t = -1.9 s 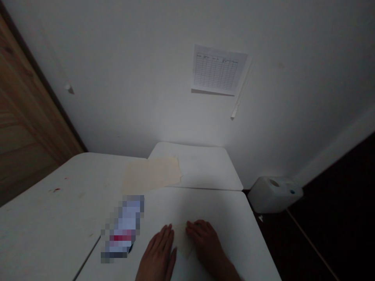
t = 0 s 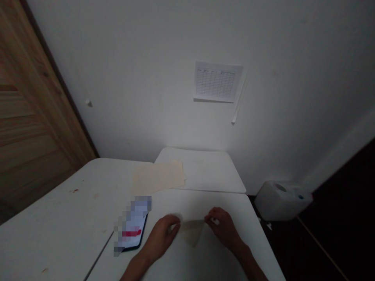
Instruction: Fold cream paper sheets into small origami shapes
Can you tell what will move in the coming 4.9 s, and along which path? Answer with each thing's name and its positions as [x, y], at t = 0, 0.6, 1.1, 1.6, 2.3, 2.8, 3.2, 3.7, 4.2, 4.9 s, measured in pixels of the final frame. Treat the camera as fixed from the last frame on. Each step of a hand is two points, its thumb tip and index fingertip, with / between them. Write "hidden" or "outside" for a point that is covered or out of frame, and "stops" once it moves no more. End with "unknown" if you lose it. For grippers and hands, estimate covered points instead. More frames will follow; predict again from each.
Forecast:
folded cream origami paper: [193, 230] [197, 221] [190, 223] [194, 222] [195, 222] [186, 224] [186, 224] [186, 221] stops
left hand: [178, 224]/[181, 224] [176, 233]/[187, 230] [177, 243]/[188, 233] [179, 241]/[188, 232] [179, 244]/[186, 233] [174, 251]/[181, 236] [175, 232]/[176, 222] [176, 226]/[179, 227] [175, 234]/[182, 232] [169, 251]/[183, 235]
right hand: [207, 218]/[206, 221] [216, 229]/[209, 227] [200, 241]/[192, 229] [207, 240]/[202, 225] [210, 235]/[205, 224] [197, 241]/[192, 227] [197, 239]/[192, 228] [193, 228]/[190, 230] [191, 228]/[183, 227] [188, 229]/[180, 224]

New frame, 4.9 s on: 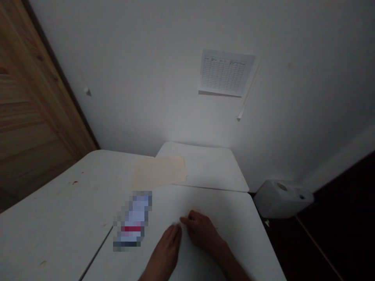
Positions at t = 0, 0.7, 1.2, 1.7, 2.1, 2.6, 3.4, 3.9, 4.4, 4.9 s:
folded cream origami paper: [186, 217] [186, 218] [192, 222] [199, 218] [200, 217] [201, 218] [203, 219] stops
left hand: [169, 246]/[183, 231] [168, 249]/[182, 232] [173, 246]/[181, 238] [193, 226]/[192, 229] [195, 226]/[195, 227] [195, 222]/[198, 218] [195, 226]/[203, 221] [195, 225]/[204, 220] [195, 226]/[204, 220] [194, 226]/[201, 222]
right hand: [189, 226]/[180, 221] [190, 227]/[182, 219] [208, 217]/[205, 213] [208, 217]/[205, 208] [209, 217]/[206, 206] [209, 218]/[204, 217] [212, 222]/[204, 220] [209, 220]/[202, 216] [212, 224]/[204, 216] [211, 219]/[209, 219]

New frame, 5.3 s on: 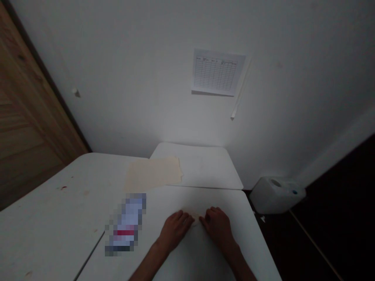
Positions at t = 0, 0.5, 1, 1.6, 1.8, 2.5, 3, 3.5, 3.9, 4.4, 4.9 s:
folded cream origami paper: [196, 219] [187, 220] [187, 222] [189, 223] [190, 223] [189, 229] [190, 218] [190, 216] [190, 216] [189, 218] [191, 224]
left hand: [189, 222]/[191, 221] [174, 226]/[178, 222] [172, 227]/[175, 217] [174, 222]/[173, 228] [173, 224]/[176, 226] [173, 228]/[177, 227] [174, 224]/[175, 224] [175, 225]/[175, 220] [175, 223]/[176, 223] [175, 221]/[174, 224] [176, 221]/[175, 215]
right hand: [203, 218]/[206, 221] [204, 221]/[203, 222] [205, 225]/[202, 218] [204, 224]/[205, 225] [207, 221]/[206, 225] [208, 224]/[203, 225] [208, 219]/[206, 219] [206, 218]/[205, 217] [207, 217]/[206, 217] [207, 218]/[207, 213] [207, 217]/[207, 213]

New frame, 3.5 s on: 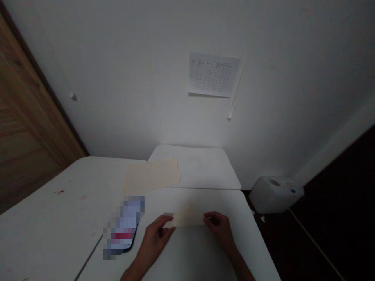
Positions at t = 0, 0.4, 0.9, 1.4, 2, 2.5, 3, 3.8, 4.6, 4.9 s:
folded cream origami paper: [189, 217] [188, 216] [187, 219] [189, 225] [190, 221] [192, 220] [194, 218] [191, 223] [189, 229] [189, 230]
left hand: [174, 227]/[174, 221] [173, 224]/[174, 225] [174, 222]/[173, 225] [175, 222]/[174, 216] [180, 231]/[181, 230] [185, 229]/[185, 226] [188, 228]/[189, 224] [186, 219]/[187, 217] [176, 227]/[183, 220] [173, 228]/[182, 223]
right hand: [204, 218]/[204, 217] [206, 217]/[204, 217] [205, 218]/[206, 214] [205, 218]/[206, 213] [202, 214]/[208, 203] [200, 218]/[206, 202] [198, 218]/[203, 200] [195, 217]/[194, 210] [201, 223]/[198, 218] [204, 226]/[198, 221]

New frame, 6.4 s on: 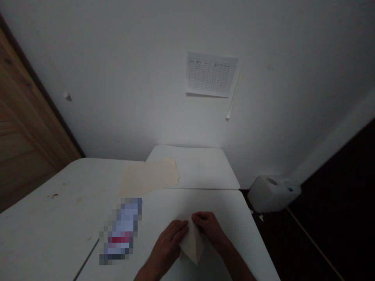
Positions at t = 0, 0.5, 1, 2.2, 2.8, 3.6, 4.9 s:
folded cream origami paper: [192, 240] [183, 230] [184, 233] [187, 237] stops
left hand: [176, 237]/[189, 228] [176, 228]/[184, 220] [179, 216]/[185, 223] [186, 220]/[186, 228] [179, 226]/[187, 217] [179, 230]/[189, 221] [181, 240]/[191, 222]
right hand: [191, 218]/[190, 223] [192, 215]/[192, 220] [192, 214]/[194, 220] [191, 216]/[190, 220] [192, 219]/[191, 221] [194, 223]/[190, 223] [197, 231]/[190, 223]

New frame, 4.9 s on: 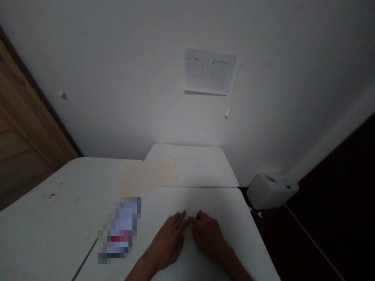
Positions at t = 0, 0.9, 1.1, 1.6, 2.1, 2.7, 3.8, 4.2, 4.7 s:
left hand: [180, 237]/[190, 220] [180, 236]/[188, 225] [181, 237]/[188, 227] [178, 237]/[189, 223] [177, 240]/[187, 226] [176, 239]/[179, 229] [171, 240]/[176, 227] [172, 245]/[175, 226] [172, 253]/[181, 244]
right hand: [196, 229]/[189, 220] [200, 236]/[199, 238] [196, 227]/[196, 231] [193, 223]/[188, 215] [192, 223]/[188, 214] [188, 220]/[187, 220] [193, 220]/[190, 217] [193, 231]/[189, 215] [192, 231]/[189, 215]

